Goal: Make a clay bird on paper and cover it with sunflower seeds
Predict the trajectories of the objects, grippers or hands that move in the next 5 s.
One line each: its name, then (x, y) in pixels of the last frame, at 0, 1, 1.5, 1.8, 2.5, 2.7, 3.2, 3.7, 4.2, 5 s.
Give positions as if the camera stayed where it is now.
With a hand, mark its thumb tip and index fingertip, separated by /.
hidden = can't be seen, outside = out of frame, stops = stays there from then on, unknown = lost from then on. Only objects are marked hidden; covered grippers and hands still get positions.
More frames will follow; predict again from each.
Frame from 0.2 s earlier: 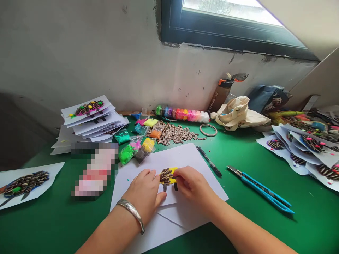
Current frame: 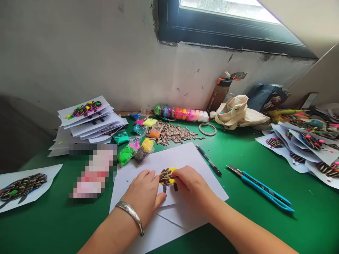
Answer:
right hand: (179, 178)/(173, 181) (177, 176)/(173, 181) (176, 178)/(171, 183) (178, 177)/(177, 183) (176, 177)/(176, 184) (177, 179)/(175, 185) (177, 179)/(173, 184) (182, 176)/(176, 176) (175, 146)/(172, 149) (164, 144)/(161, 146)

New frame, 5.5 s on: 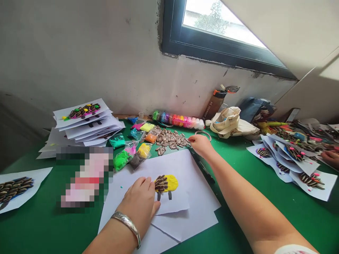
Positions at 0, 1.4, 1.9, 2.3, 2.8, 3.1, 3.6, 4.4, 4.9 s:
striped sunflower seed: (188, 140) (183, 166) (168, 190) (167, 189) (165, 189) (168, 190) (168, 190) hidden hidden
right hand: (193, 141)/(188, 141) (187, 166)/(183, 167) (177, 191)/(170, 195) (175, 191)/(169, 196) (173, 194)/(167, 196) (175, 190)/(173, 196) (175, 189)/(172, 194) (175, 184)/(170, 186) (169, 154)/(166, 159)

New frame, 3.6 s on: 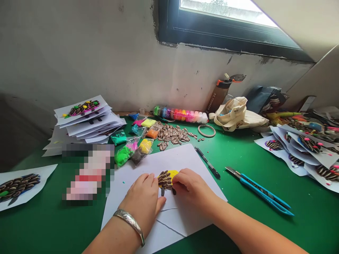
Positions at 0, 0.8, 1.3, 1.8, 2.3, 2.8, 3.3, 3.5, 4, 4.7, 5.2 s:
striped sunflower seed: hidden hidden hidden hidden (176, 167) (169, 171) (169, 171) (169, 171) (169, 171) (169, 171) hidden
left hand: (161, 196)/(160, 183) (159, 195)/(159, 185) (160, 198)/(159, 182) (161, 198)/(158, 186) (161, 198)/(159, 186) (163, 184)/(164, 176) (166, 185)/(166, 175) (166, 185)/(166, 175) (165, 185)/(165, 174) (165, 187)/(166, 174) (165, 185)/(164, 183)
right hand: (177, 184)/(174, 189) (177, 179)/(172, 181) (170, 149)/(167, 154) (165, 156)/(164, 159) (179, 163)/(173, 164) (177, 169)/(171, 169) (174, 170)/(174, 178) (174, 169)/(175, 178) (175, 171)/(175, 177) (179, 169)/(178, 174) (160, 152)/(160, 155)

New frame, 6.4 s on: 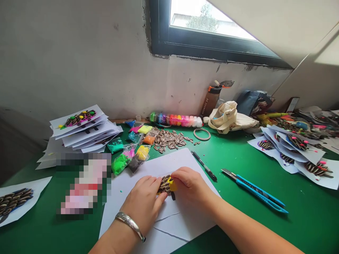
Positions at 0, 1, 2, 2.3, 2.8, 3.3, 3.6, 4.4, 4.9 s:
striped sunflower seed: hidden hidden hidden hidden (178, 180) (171, 180) stops
right hand: (176, 178)/(171, 182) (177, 178)/(173, 180) (179, 151)/(175, 155) (175, 149)/(173, 153) (183, 180)/(178, 181) (177, 182)/(173, 185) (177, 181)/(174, 185) (178, 182)/(174, 182) (176, 181)/(177, 189)

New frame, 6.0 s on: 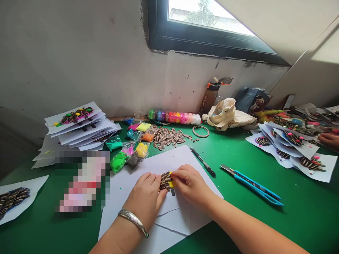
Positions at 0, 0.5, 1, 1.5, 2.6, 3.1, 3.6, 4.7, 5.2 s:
striped sunflower seed: hidden hidden hidden (178, 174) (171, 181) (169, 181) (172, 182) hidden hidden
left hand: (163, 189)/(163, 179) (163, 189)/(164, 179) (159, 183)/(159, 181) (158, 184)/(159, 180) (160, 188)/(161, 183) stops
right hand: (174, 177)/(172, 184) (183, 152)/(177, 152) (176, 145)/(174, 147) (182, 172)/(178, 174) (176, 179)/(173, 183) (173, 180)/(172, 186) (177, 182)/(177, 189) (179, 144)/(176, 146) (182, 173)/(177, 176)

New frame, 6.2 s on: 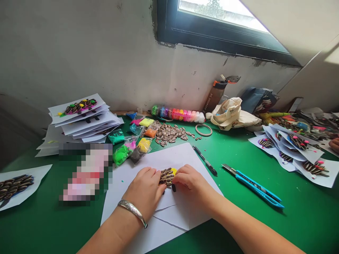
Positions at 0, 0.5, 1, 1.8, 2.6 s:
right hand: (176, 182)/(172, 188) (179, 180)/(176, 184) (179, 177)/(176, 182) (184, 168)/(177, 164) (189, 150)/(185, 149)

